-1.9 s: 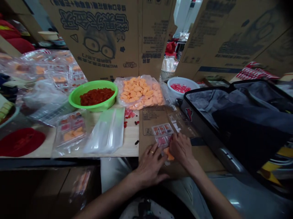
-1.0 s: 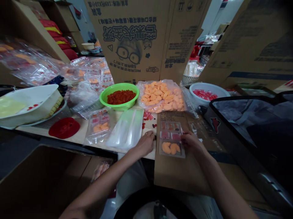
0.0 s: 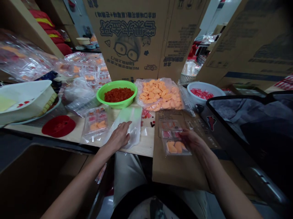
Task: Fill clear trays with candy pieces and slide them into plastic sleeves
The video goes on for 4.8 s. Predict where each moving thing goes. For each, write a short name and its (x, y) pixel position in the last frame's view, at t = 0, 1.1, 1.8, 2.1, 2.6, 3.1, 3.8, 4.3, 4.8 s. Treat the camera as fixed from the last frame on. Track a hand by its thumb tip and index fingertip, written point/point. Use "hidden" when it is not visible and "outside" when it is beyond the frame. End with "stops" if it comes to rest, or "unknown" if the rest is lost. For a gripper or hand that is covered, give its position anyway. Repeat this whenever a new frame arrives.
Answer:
clear tray filled with candy: hidden (164, 163) (182, 172) (183, 161) (172, 143) (167, 136) (169, 135) (168, 135) (164, 134)
clear plastic sleeve: (127, 127) (163, 163) (182, 172) (181, 155) (170, 138) (166, 132) (169, 133) (168, 134) (163, 133)
left hand: (127, 132)/(131, 124) (143, 138)/(153, 128) (158, 141)/(175, 132) (154, 142)/(175, 137) (167, 155)/(172, 139) (167, 157)/(166, 139) (165, 157)/(170, 144) (165, 150)/(169, 149) (164, 163)/(168, 160)

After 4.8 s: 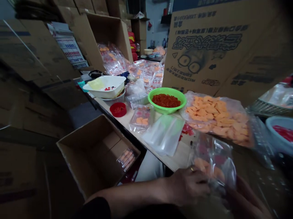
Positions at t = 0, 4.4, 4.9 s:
clear compartment tray: hidden outside (272, 182)
clear compartment tray: hidden outside (275, 186)
left hand: (202, 194)/(208, 195) (200, 154)/(201, 146) (232, 185)/(228, 179)

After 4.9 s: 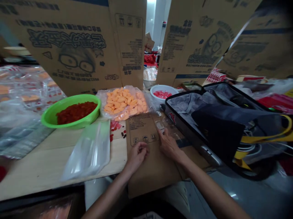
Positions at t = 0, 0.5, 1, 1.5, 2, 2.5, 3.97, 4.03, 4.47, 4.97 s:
clear compartment tray: (163, 127) (146, 140) (140, 143) (142, 142) (139, 145) (137, 148) (137, 148) (137, 148) (137, 148) (134, 149)
clear compartment tray: (163, 128) (148, 140) (139, 144) (142, 142) (170, 132) (160, 141) stops
small dark candy: (123, 134) (123, 134) (123, 134) (123, 134) (123, 134) hidden hidden hidden (138, 134) hidden
small dark candy: (125, 136) (125, 136) (125, 136) (125, 136) (125, 136) hidden hidden (122, 123) (164, 125) hidden
left hand: (149, 148)/(147, 146) (144, 140)/(142, 145) (135, 142)/(137, 142) (139, 139)/(139, 139) unknown
right hand: (164, 143)/(158, 132) (144, 151)/(147, 133) (140, 147)/(139, 130) (141, 144)/(139, 129) (165, 138)/(168, 125) (155, 146)/(159, 134) unknown

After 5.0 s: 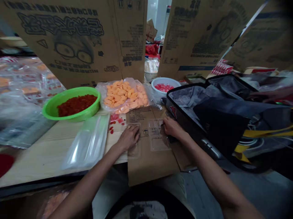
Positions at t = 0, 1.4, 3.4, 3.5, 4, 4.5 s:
handful of orange candies: hidden (117, 94) (41, 143) outside hidden hidden
left hand: (138, 134)/(141, 129) (120, 93)/(120, 92) (45, 138)/(41, 139) outside outside outside
right hand: (165, 125)/(164, 124) (144, 112)/(141, 111) unknown

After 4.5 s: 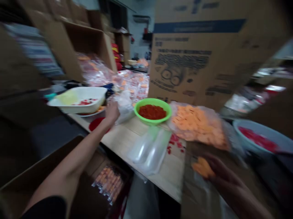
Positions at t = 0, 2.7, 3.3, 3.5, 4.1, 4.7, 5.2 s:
clear compartment tray: (206, 179) (206, 179) (206, 179) (206, 179) (206, 179) (206, 179) (195, 175)
orange crescent candy: hidden (216, 132) (207, 188) (201, 188) (201, 188) (201, 188) (194, 189)
small bunch of orange candies: hidden hidden (188, 146) (187, 161) (192, 159) (188, 177) (183, 182)
orange crescent candy pair: hidden hidden hidden hidden (215, 178) (244, 197) (216, 164)
right hand: (205, 169)/(203, 154) (212, 131)/(211, 129) (209, 190)/(207, 188) (212, 192)/(207, 184) (220, 178)/(216, 174) (251, 195)/(237, 184) (200, 190)/(190, 185)

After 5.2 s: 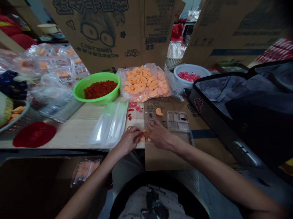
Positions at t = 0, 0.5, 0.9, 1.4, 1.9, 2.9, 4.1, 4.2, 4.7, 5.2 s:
clear compartment tray: (147, 128) (147, 124) (141, 124) stops
clear compartment tray: (179, 127) (179, 127) (179, 127) (179, 127) (179, 127) (179, 127) (170, 132) (168, 131) stops
small dark candy: (183, 119) (183, 119) (183, 119) (183, 119) (183, 119) (183, 119) (171, 120) (169, 120) (171, 118) hidden
orange crescent candy: (147, 137) (147, 129) (145, 130) (142, 130) stops
small bunch of orange candies: (142, 137) (143, 131) (140, 131) (136, 130) stops
orange crescent candy pair: (159, 112) (159, 112) (155, 113) (176, 109) (195, 130) (185, 136) (177, 139) (174, 139) stops
orange crescent candy: hidden hidden hidden hidden (182, 129) (180, 136) (169, 141) (166, 142) (164, 139) (164, 139)
left hand: (140, 136)/(143, 137) (140, 134)/(142, 134) (144, 134)/(147, 136) (142, 89)/(141, 86) (173, 133)/(180, 133) (173, 144)/(176, 142) (121, 107)/(126, 105) (115, 102)/(119, 98) (103, 90)/(101, 92) (141, 94)/(139, 95)
right hand: (151, 136)/(146, 136) (146, 131)/(150, 131) (157, 115)/(154, 110) (181, 110)/(179, 109) (196, 133)/(196, 133) (187, 150)/(177, 140) (176, 120)/(174, 123) (176, 121)/(173, 124) (180, 116)/(175, 115) (170, 111)/(167, 107)

